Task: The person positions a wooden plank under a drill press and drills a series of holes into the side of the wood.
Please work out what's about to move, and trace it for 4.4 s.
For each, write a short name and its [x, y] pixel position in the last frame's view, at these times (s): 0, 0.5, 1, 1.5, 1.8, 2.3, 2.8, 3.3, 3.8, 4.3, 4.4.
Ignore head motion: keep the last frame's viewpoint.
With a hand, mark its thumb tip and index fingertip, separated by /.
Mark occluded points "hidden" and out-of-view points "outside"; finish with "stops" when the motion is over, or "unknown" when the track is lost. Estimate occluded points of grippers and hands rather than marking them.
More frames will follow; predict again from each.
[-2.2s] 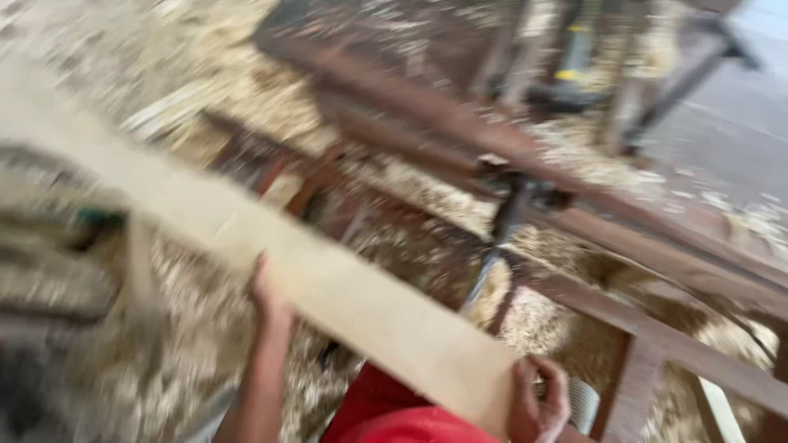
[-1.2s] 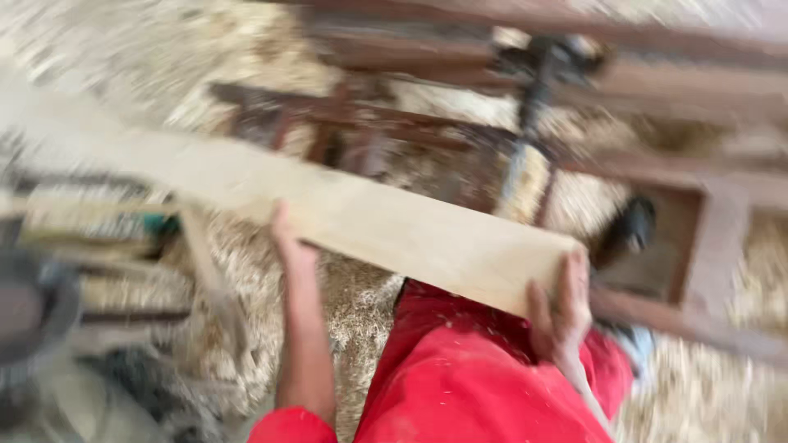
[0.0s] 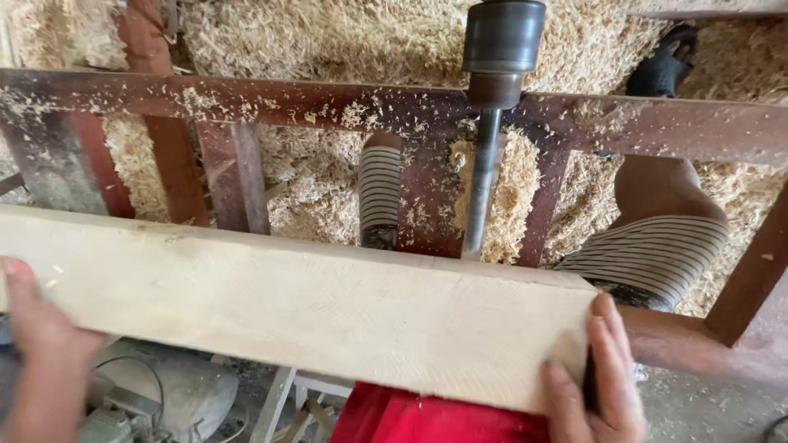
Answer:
long pale wooden plank: [277, 302] [267, 289] [261, 277] [255, 279] [254, 274] [256, 272] [252, 271] [248, 263] [245, 249] [244, 239] [243, 238]
left hand: [26, 257]/[70, 233] [4, 261]/[42, 228] [12, 240]/[54, 209] [14, 242]/[59, 217] [10, 237]/[57, 213] [16, 245]/[62, 221] [10, 231]/[58, 211] outside/[40, 203] outside/[32, 193] outside/[24, 181] outside/[23, 180]
right hand: [555, 365]/[597, 321] [521, 351]/[571, 309] [491, 331]/[521, 300] [491, 328]/[512, 312] [489, 324]/[502, 316] [491, 322]/[495, 323] [492, 325]/[498, 329] [493, 314]/[505, 315] [496, 299]/[506, 300] [504, 298]/[515, 302] [503, 297]/[515, 300]

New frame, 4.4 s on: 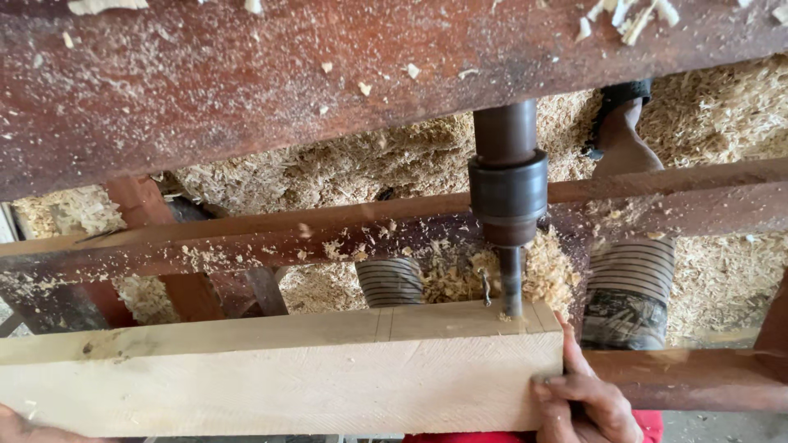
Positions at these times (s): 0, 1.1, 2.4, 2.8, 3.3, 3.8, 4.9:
long pale wooden plank: [281, 377] [273, 362] outside outside [304, 413] [308, 402] [298, 392]
left hand: outside/[46, 355] outside/[2, 349] outside/[49, 431] outside/[52, 409] [58, 435]/[81, 379] [49, 429]/[74, 372] [35, 423]/[58, 375]
right hand: [552, 383]/[565, 387] [558, 368]/[569, 368] [552, 436]/[562, 406] outside/[574, 420] [549, 428]/[577, 381] [562, 409]/[581, 356] [562, 396]/[575, 362]

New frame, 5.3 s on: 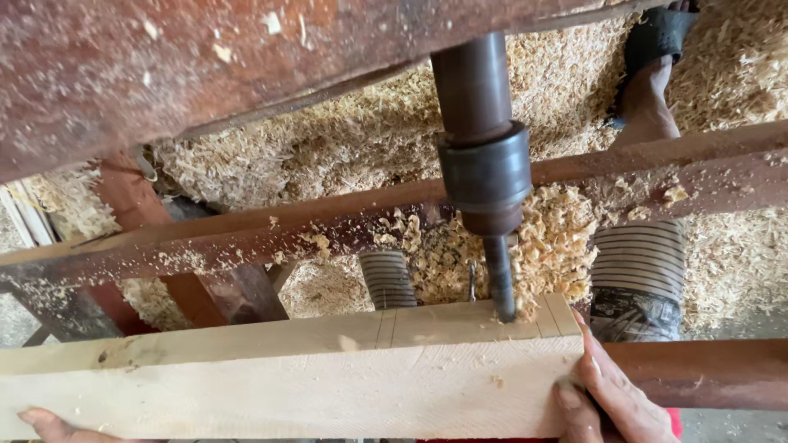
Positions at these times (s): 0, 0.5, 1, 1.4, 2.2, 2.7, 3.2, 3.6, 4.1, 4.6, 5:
long pale wooden plank: [283, 381] [279, 364] [256, 367] [207, 372] [267, 420] [297, 410] [292, 405] [286, 407] [262, 407] [245, 392] [263, 397]
left hand: [25, 412]/[55, 363] [2, 404]/[33, 354] outside/[14, 358] outside/[12, 356] [51, 442]/[67, 393] outside/[109, 407] outside/[101, 404] outside/[85, 405] outside/[28, 397] [5, 419]/[15, 365] [38, 438]/[53, 394]
right hand: [586, 375]/[587, 333] [574, 363]/[587, 329] [566, 355]/[582, 315] [556, 368]/[589, 316] [561, 404]/[580, 352] [553, 419]/[582, 373] [550, 415]/[584, 366] [547, 410]/[584, 359] [545, 391]/[578, 338] [541, 364]/[575, 293] [554, 394]/[575, 339]

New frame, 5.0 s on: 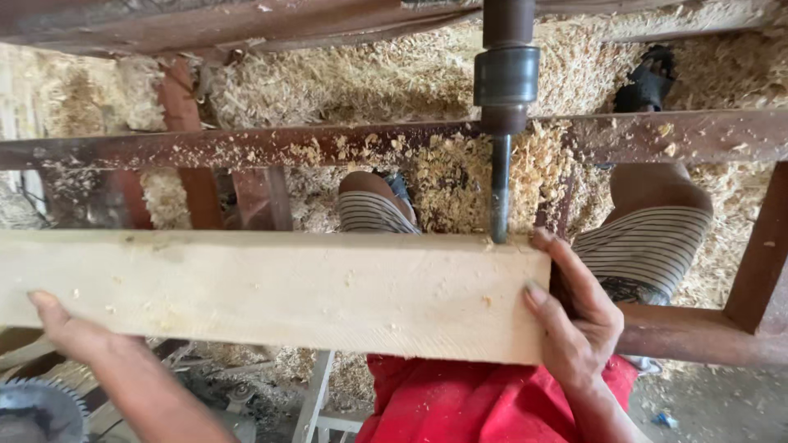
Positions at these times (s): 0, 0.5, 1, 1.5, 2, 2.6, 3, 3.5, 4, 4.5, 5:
long pale wooden plank: [273, 288] [294, 263] [273, 272] [264, 283] [311, 320] [354, 313] [353, 312] [356, 302] [357, 287] [357, 267] [299, 267]
left hand: [37, 305]/[55, 277] [45, 289]/[71, 241] [22, 279]/[44, 239] [21, 283]/[44, 248] [79, 333]/[89, 298] [106, 303]/[113, 274] [97, 306]/[108, 278] [113, 282]/[120, 254] [93, 270]/[105, 245] [85, 260]/[95, 232] [72, 275]/[86, 242]
right hand: [535, 294]/[557, 244] [544, 243]/[564, 210] [529, 282]/[553, 258] [531, 280]/[552, 270] [581, 345]/[612, 308] [620, 355]/[657, 311] [619, 348]/[650, 310] [615, 336]/[644, 306] [618, 319]/[644, 296] [619, 288]/[641, 271] [624, 264]/[670, 198]

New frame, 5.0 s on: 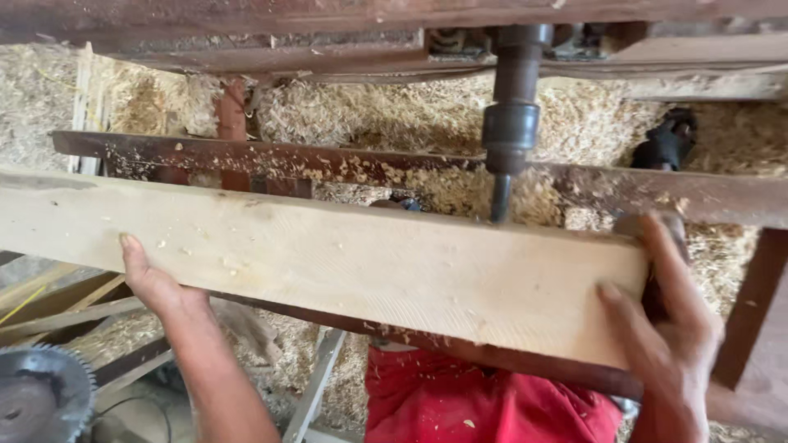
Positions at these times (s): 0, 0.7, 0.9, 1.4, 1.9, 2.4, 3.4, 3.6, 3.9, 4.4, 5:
long pale wooden plank: [318, 256] [329, 307] [336, 301] [343, 297] [347, 293] [354, 273] [323, 265] [323, 299] [334, 307] [344, 301] [346, 288]
left hand: [122, 239]/[136, 212] [129, 286]/[140, 264] [137, 274]/[143, 256] [152, 244]/[163, 225] [133, 246]/[137, 231] [140, 231]/[145, 211] [119, 251]/[135, 223] [128, 273]/[138, 250] [132, 285]/[143, 267] [131, 276]/[139, 268] [129, 256]/[137, 239]
right hand: [612, 289]/[660, 233] [596, 355]/[637, 302] [574, 375]/[640, 328] [590, 390]/[641, 350] [581, 359]/[623, 322] [592, 340]/[630, 310] [604, 263]/[631, 222] [600, 324]/[616, 293] [579, 367]/[633, 314] [587, 351]/[647, 311] [583, 340]/[638, 298]

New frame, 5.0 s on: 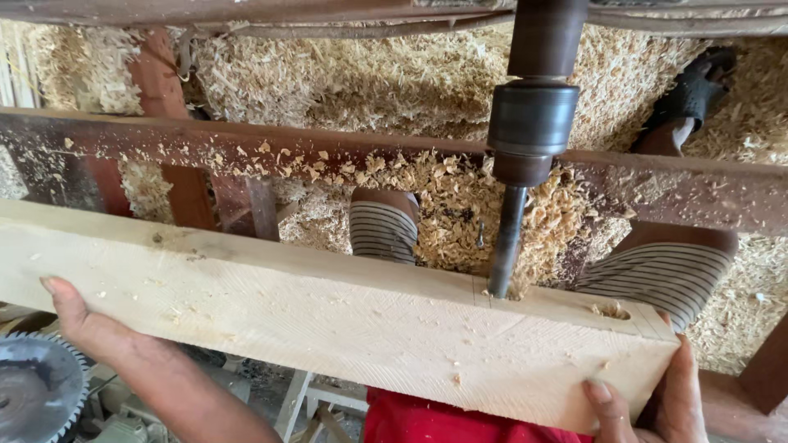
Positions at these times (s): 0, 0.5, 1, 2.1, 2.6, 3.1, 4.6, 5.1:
long pale wooden plank: [323, 315] [329, 289] [298, 353] [310, 320] [316, 313] [318, 300] [298, 339] [309, 327]
left hand: [53, 285]/[67, 254] [33, 264]/[53, 218] [61, 311]/[60, 277] [67, 295]/[76, 249] [61, 290]/[72, 245] [55, 272]/[81, 225] [54, 317]/[74, 278] [60, 308]/[77, 282]
right hand: [604, 372]/[673, 322] [632, 332]/[701, 291] [613, 405]/[670, 352] [594, 392]/[643, 366] [588, 381]/[627, 354] [594, 368]/[634, 328] [602, 382]/[635, 333] [583, 382]/[659, 339]

